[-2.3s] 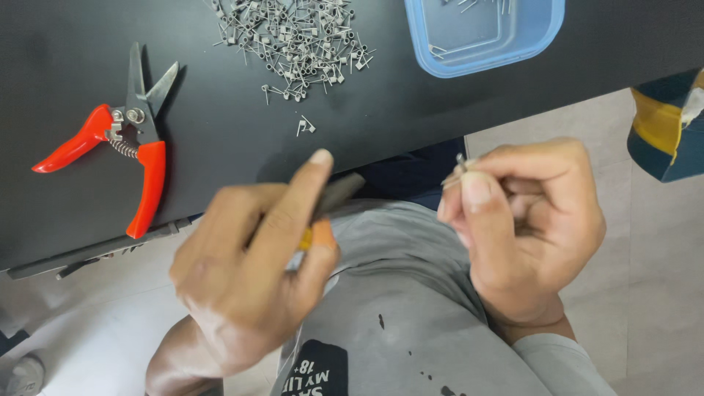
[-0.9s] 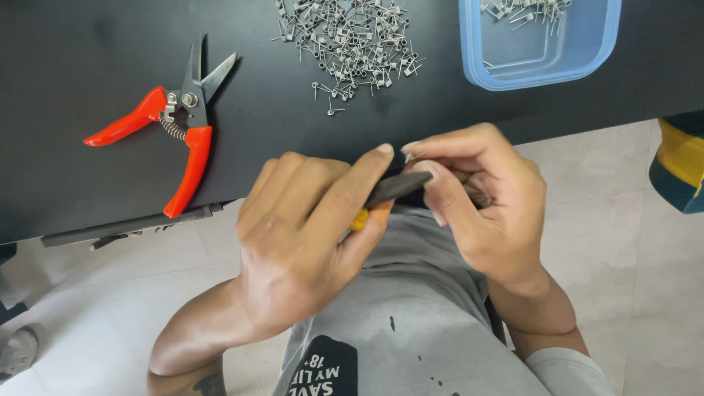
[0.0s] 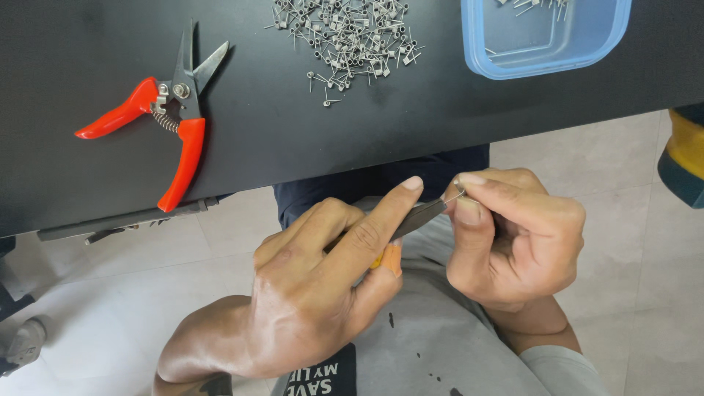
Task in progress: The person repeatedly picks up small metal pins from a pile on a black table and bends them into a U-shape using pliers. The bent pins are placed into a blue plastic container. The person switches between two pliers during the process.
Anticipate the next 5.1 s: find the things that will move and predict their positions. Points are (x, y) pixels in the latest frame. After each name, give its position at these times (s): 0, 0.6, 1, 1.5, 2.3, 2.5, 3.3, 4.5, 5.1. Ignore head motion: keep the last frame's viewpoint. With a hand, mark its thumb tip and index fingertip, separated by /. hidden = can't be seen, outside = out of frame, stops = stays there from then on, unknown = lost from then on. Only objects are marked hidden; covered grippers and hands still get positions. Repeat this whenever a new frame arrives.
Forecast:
yellow-handled pliers: (396, 234) (381, 225) (394, 223) (392, 229) (406, 241) (402, 243) (407, 230) stops
black-handled metal rod tool: (463, 198) (476, 224) (481, 236) (486, 233) (495, 243) (493, 242) (498, 232) (518, 251) (507, 219)
small coiled metal pin: (458, 191) (471, 194) (478, 207) (485, 204) (490, 221) (487, 218) (493, 195) (517, 224) (514, 209)
left hand: (378, 223)/(405, 188) (381, 224)/(408, 188) (384, 220)/(429, 191) (382, 222)/(430, 190) (373, 229)/(423, 199) (374, 231)/(419, 201) (401, 220)/(426, 182) (393, 226)/(445, 198) (399, 227)/(450, 187)
right hand: (470, 197)/(476, 182) (484, 206)/(476, 193) (500, 226)/(503, 212) (502, 216)/(504, 204) (505, 228)/(487, 224) (501, 226)/(486, 222) (504, 211)/(493, 198) (523, 210)/(499, 228) (518, 214)/(513, 203)

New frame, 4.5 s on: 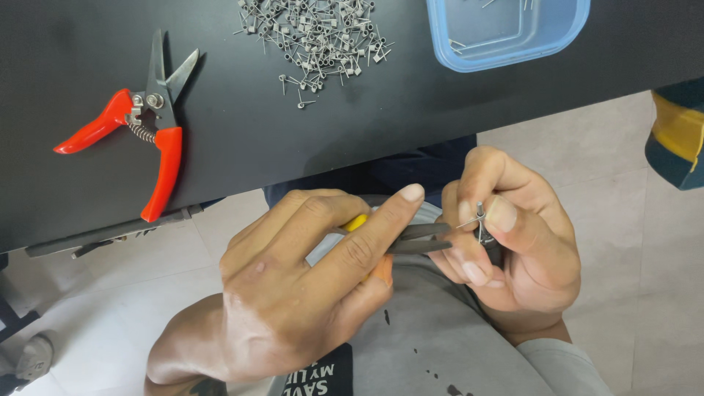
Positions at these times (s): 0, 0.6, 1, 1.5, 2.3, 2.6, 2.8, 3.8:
yellow-handled pliers: (380, 233) (382, 230) (379, 241) (354, 213) (278, 179) (292, 203) (295, 215) (364, 201)
black-handled metal rod tool: (487, 243) (480, 212) (499, 232) (519, 212) (399, 198) (401, 204) (399, 208) (482, 200)
small coiled metal pin: (480, 217) (479, 202) (502, 216) (540, 173) hidden hidden hidden hidden
small coiled metal pin: (303, 105) (303, 105) (303, 105) (303, 105) (345, 165) (372, 190) (376, 193) (434, 152)
left hand: (365, 225)/(412, 194) (371, 226)/(415, 183) (353, 235)/(411, 197) (339, 196)/(376, 164) (325, 163)/(324, 157) (346, 200)/(348, 190) (351, 206)/(351, 192) (355, 193)/(380, 147)
right hand: (489, 203)/(470, 221) (488, 206)/(487, 195) (521, 216)/(516, 210) (549, 194)/(547, 182) (380, 167)/(351, 150) (386, 185)/(382, 170) (391, 193)/(377, 169) (444, 151)/(457, 156)

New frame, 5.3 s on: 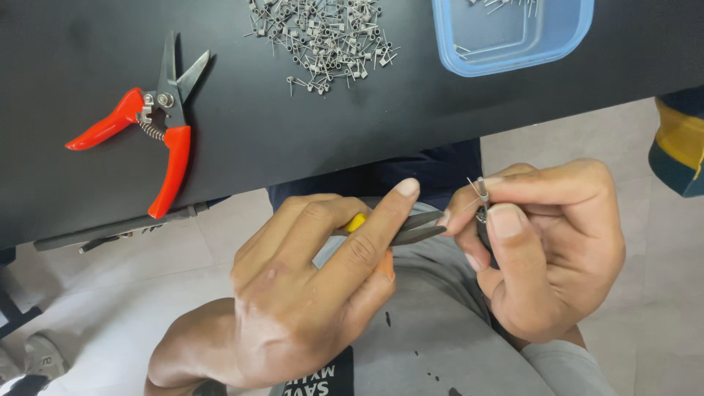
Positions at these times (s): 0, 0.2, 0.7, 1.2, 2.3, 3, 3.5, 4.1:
yellow-handled pliers: (380, 229) (393, 225) (390, 241) (383, 231) (284, 154) (343, 188) (374, 202) (381, 210)
black-handled metal rod tool: (484, 228) (473, 233) (494, 238) (483, 215) (389, 162) (467, 176) (496, 204) (492, 212)
small coiled metal pin: (482, 194) (469, 203) (486, 216) (482, 205) hidden hidden hidden hidden
small coiled metal pin: (290, 80) (290, 80) (290, 80) (290, 80) (331, 124) (436, 136) (449, 161) (456, 176)
left hand: (360, 220)/(406, 188) (372, 215)/(427, 185) (381, 226)/(424, 203) (346, 225)/(417, 183) (315, 120)/(313, 120) (361, 178)/(360, 130) (368, 196)/(394, 155) (371, 200)/(410, 162)
right hand: (504, 207)/(502, 193) (491, 216)/(493, 204) (499, 202)/(476, 218) (491, 208)/(489, 200) (392, 157)/(372, 126) (443, 137)/(443, 127) (463, 162)/(483, 153) (463, 189)/(482, 172)

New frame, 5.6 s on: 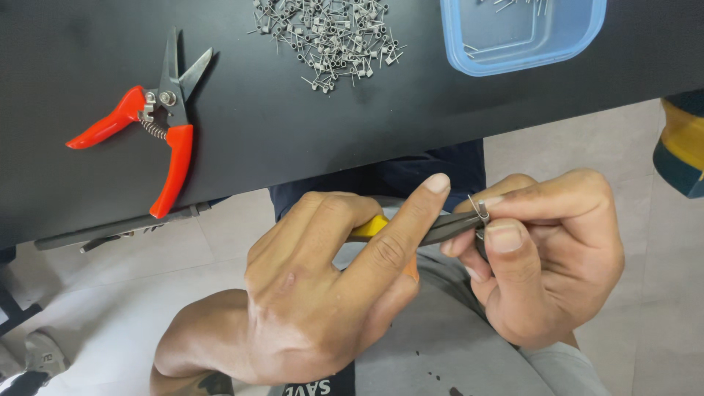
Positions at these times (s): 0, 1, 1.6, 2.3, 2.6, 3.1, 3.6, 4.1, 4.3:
yellow-handled pliers: (394, 229) (389, 235) (370, 220) (285, 150) (298, 193) (361, 200) (377, 227) (371, 245) (372, 236)
black-handled metal rod tool: (482, 240) (488, 236) (495, 204) (392, 169) (402, 206) (476, 205) (486, 215) (484, 240) (467, 226)
small coiled metal pin: (481, 210) (487, 217) (493, 199) hidden hidden hidden hidden hidden hidden
small coiled metal pin: (313, 86) (313, 86) (313, 86) (341, 123) (373, 188) (421, 162) (451, 177) (464, 212) (457, 191)
left hand: (363, 227)/(432, 189) (352, 227)/(427, 196) (343, 209)/(398, 174) (319, 123)/(316, 118) (355, 191)/(351, 180) (363, 196)/(375, 150) (379, 218)/(397, 175) (381, 230)/(404, 197) (382, 229)/(402, 191)
right hand: (501, 223)/(502, 210) (501, 218)/(494, 214) (513, 201)/(516, 200) (396, 158)/(379, 133) (391, 188)/(389, 176) (436, 159)/(445, 155) (463, 184)/(475, 172) (477, 210)/(470, 212) (471, 205)/(466, 200)

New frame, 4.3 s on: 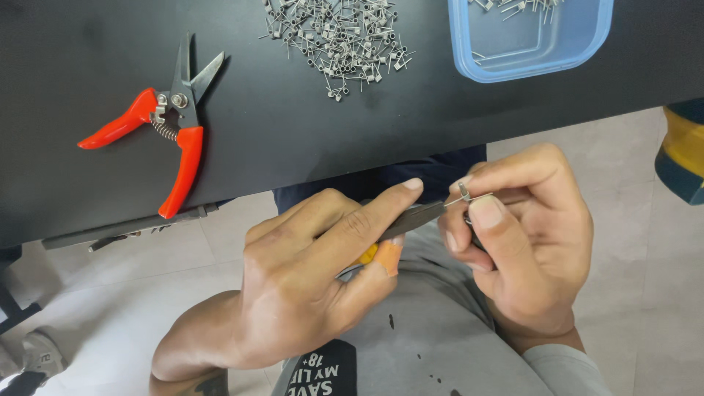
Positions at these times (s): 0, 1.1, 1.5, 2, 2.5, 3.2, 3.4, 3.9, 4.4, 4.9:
red-handled shears: (173, 114) (173, 114) (173, 114) (173, 114) (173, 114) (407, 228) (383, 250) (392, 246) (439, 311) (564, 241)
yellow-handled pliers: (381, 238) (394, 233) (396, 237) (130, 158) (224, 264) (391, 218) (353, 253) (367, 243) (395, 315) (479, 236)
black-handled metal rod tool: (474, 229) (499, 246) (495, 225) (515, 265) (545, 221) (575, 209) (560, 204) (568, 198) (598, 232) (687, 196)
small coiled metal pin: (464, 194) (487, 219) (496, 217) (522, 252) (572, 183) (604, 177) (589, 161) (610, 158) (673, 193) hidden
left hand: (389, 230)/(411, 193) (360, 227)/(432, 198) (357, 228)/(428, 195) (214, 151)/(90, 88) (242, 209)/(231, 193) (392, 230)/(410, 225) (379, 261)/(374, 246) (395, 268)/(377, 248) (444, 349)/(443, 272) (552, 272)/(540, 210)
right hand: (479, 208)/(473, 202) (494, 215)/(481, 222) (510, 215)/(505, 213) (534, 256)/(531, 249) (594, 187)/(575, 193) (617, 178)/(603, 182) (608, 166)/(595, 178) (631, 166)/(599, 174) (682, 192)/(643, 208) (687, 203)/(633, 206)

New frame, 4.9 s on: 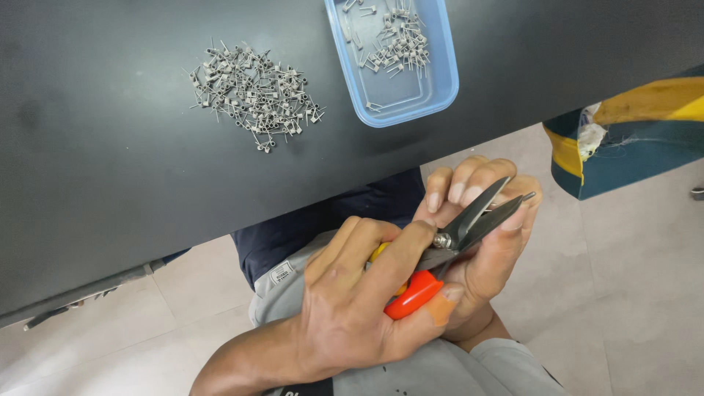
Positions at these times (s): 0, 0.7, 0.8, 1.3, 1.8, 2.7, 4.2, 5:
red-handled shears: (438, 249) (382, 248) (384, 250) (371, 240) (374, 246) (73, 198) stops
yellow-handled pliers: (387, 255) (350, 264) (354, 260) (347, 258) (351, 262) (208, 216) (279, 238) (304, 273)
black-handled metal rod tool: (517, 202) (474, 202) (466, 204) (465, 202) (467, 206) (399, 211) (384, 222) (368, 234)
small coiled metal pin: hidden hidden hidden hidden hidden hidden (336, 193) (357, 225)
left hand: (445, 275)/(429, 227) (404, 281)/(384, 233) (408, 281)/(390, 233) (405, 278)/(388, 218) (398, 280)/(390, 230) (203, 184)/(187, 173) (291, 238)/(291, 200) (305, 263)/(311, 228)
right hand: (515, 207)/(490, 214) (465, 210)/(452, 220) (460, 211)/(448, 219) (455, 210)/(443, 219) (452, 219)/(442, 223) (395, 185)/(386, 155) (343, 190)/(348, 185) (372, 225)/(380, 212)

